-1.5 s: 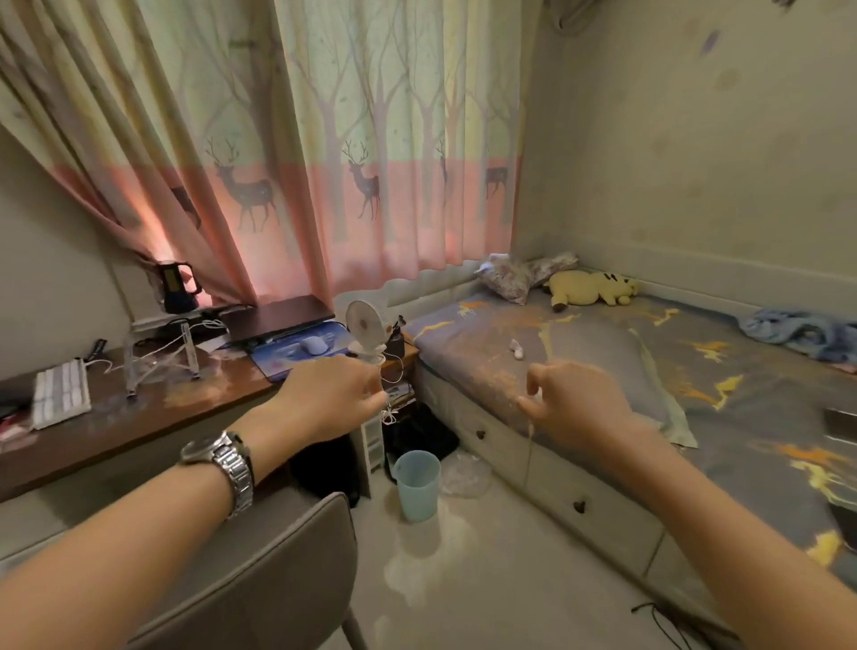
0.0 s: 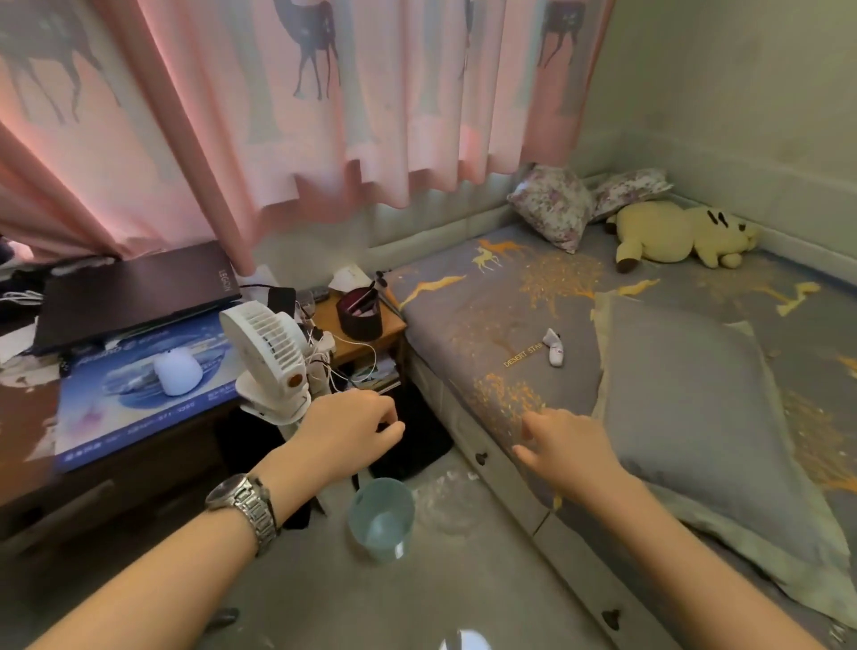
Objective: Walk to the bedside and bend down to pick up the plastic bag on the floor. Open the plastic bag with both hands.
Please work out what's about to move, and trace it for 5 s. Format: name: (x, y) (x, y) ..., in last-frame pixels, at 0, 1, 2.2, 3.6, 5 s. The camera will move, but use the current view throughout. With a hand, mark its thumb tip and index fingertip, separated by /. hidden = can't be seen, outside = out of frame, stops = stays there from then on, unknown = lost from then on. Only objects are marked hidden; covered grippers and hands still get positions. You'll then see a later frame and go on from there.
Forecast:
left hand: (409, 414)/(399, 416) (443, 453)/(437, 457) (443, 517)/(441, 492) (441, 483)/(423, 467) (461, 479)/(457, 476)
right hand: (513, 433)/(527, 425) (490, 451)/(487, 446) (464, 507)/(462, 487) (483, 480)/(485, 481) (459, 490)/(464, 478)

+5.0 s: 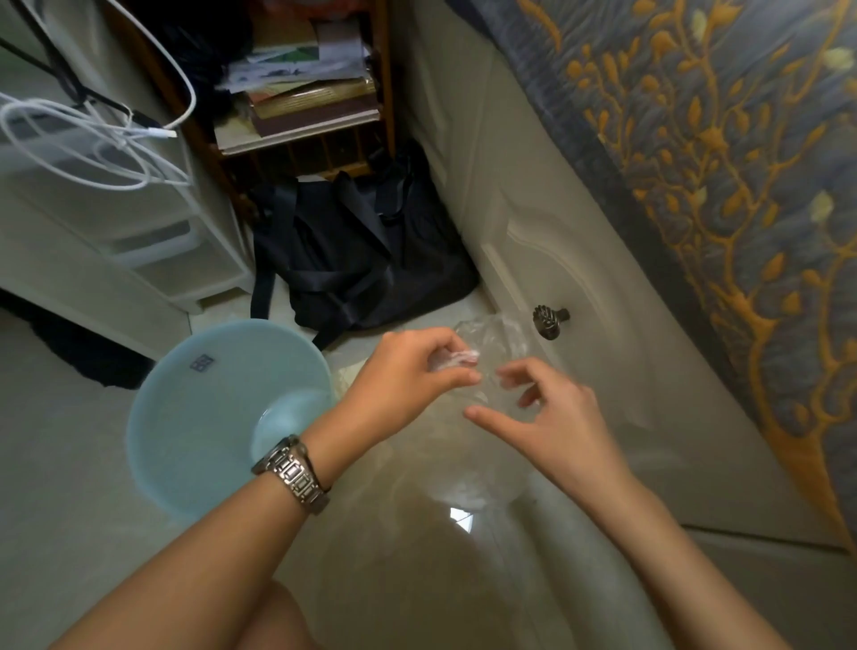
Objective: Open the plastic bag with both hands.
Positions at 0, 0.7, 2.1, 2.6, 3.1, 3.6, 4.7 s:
clear plastic bag: (462, 409) (455, 391) (458, 315) (455, 368) (431, 345) (434, 338) (437, 395)
left hand: (483, 376)/(473, 362) (483, 337)/(454, 292) (407, 314)/(398, 304) (409, 306)/(400, 291) (404, 309)/(393, 289) (405, 308)/(396, 284) (383, 324)/(379, 298)
right hand: (469, 410)/(493, 372) (475, 333)/(494, 343) (586, 370)/(579, 269) (502, 261)/(519, 193) (493, 342)/(479, 320) (497, 306)/(505, 294) (470, 348)/(477, 351)

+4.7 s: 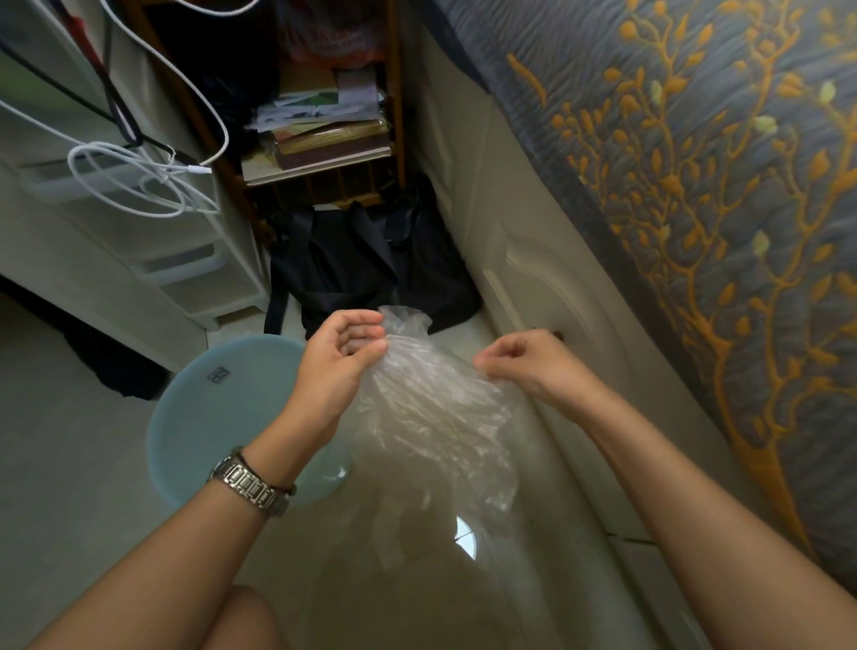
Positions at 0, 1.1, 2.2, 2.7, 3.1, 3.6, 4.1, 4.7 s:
clear plastic bag: (435, 409) (449, 429) (462, 431) (441, 406) (444, 419) (438, 416) (430, 379) (435, 388)
left hand: (385, 340)/(382, 316) (414, 364)/(404, 340) (389, 327)/(393, 328) (356, 309)/(360, 323) (349, 308)/(353, 325) (338, 304)/(349, 327) (387, 361)/(345, 293) (377, 329)/(325, 276)
right hand: (467, 364)/(473, 368) (475, 378)/(490, 360) (531, 368)/(520, 363) (520, 363)/(524, 359) (539, 314)/(544, 321) (498, 395)/(538, 310) (507, 360)/(549, 325) (505, 352)/(519, 296)

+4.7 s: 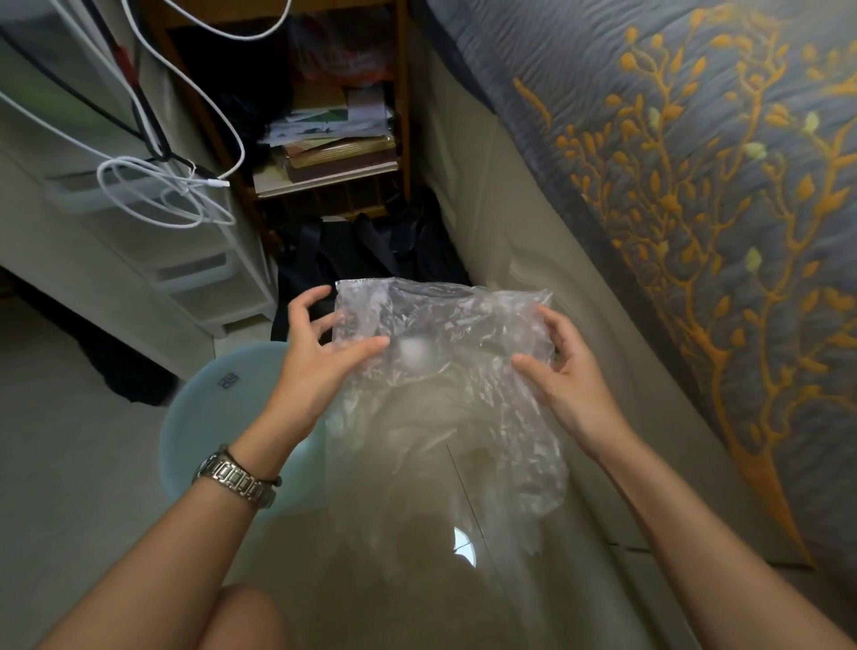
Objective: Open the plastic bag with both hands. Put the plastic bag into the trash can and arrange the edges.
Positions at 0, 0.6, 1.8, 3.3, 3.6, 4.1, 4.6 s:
clear plastic bag: (442, 395) (441, 385) (407, 399) (281, 480) (260, 473) (240, 465) (219, 464)
left hand: (386, 337)/(337, 286) (395, 370)/(358, 294) (384, 335)/(360, 286) (259, 475)/(219, 431) (235, 472)/(214, 439) (186, 440)/(153, 405) (177, 485)/(132, 410)
right hand: (510, 361)/(523, 307) (493, 379)/(530, 286) (396, 384)/(424, 324) (276, 466)/(283, 402) (223, 457)/(271, 357) (269, 433)/(266, 375) (246, 414)/(267, 345)

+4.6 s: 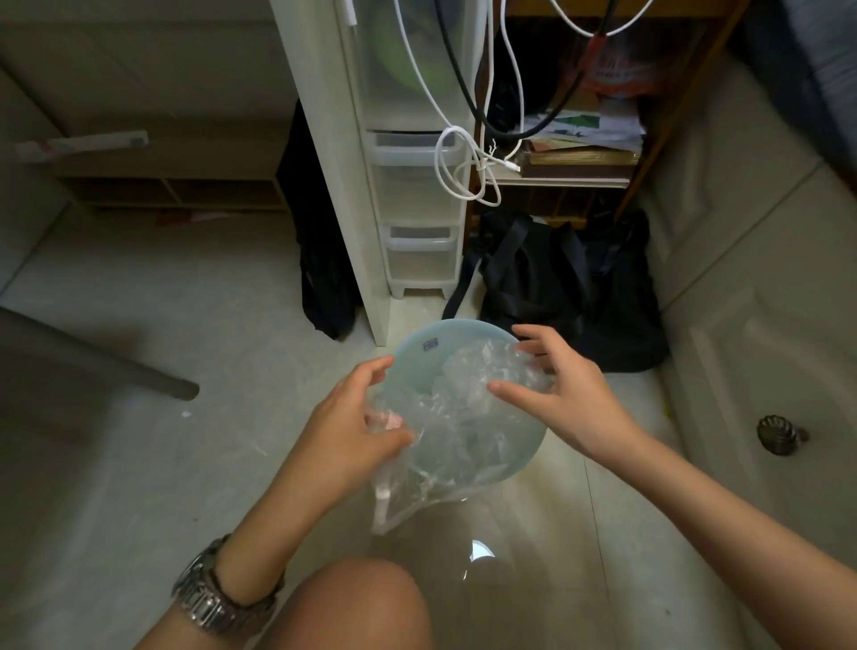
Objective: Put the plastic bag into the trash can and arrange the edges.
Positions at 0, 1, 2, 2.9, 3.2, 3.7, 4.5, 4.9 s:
clear plastic bag: (449, 422) (472, 405) (464, 412) (456, 399) (453, 392) (458, 392) (459, 391) (466, 402)
left hand: (415, 427)/(393, 347) (451, 353)/(443, 308) (383, 382)/(401, 391) (366, 360)/(394, 348) (359, 343)/(386, 326) (386, 346)/(402, 331) (420, 467)/(419, 429) (405, 474)/(415, 467)
right hand: (486, 386)/(507, 328) (519, 356)/(513, 321) (532, 344)/(513, 354) (537, 328)/(508, 328) (528, 319)/(502, 327) (511, 333)/(491, 326) (519, 419)/(519, 410) (549, 436)/(537, 434)

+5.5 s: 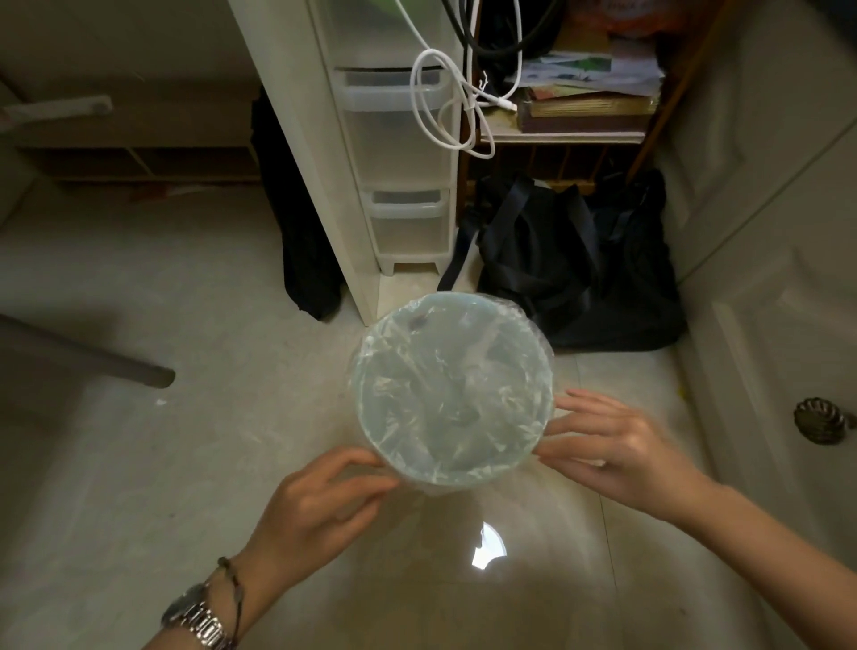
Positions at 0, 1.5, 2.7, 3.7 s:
left hand: (382, 489)/(396, 479) (405, 422)/(405, 372) (503, 495)/(492, 435) (483, 486)/(513, 452)
right hand: (544, 458)/(535, 447) (510, 348)/(468, 318) (517, 330)/(469, 307) (507, 327)/(450, 307)

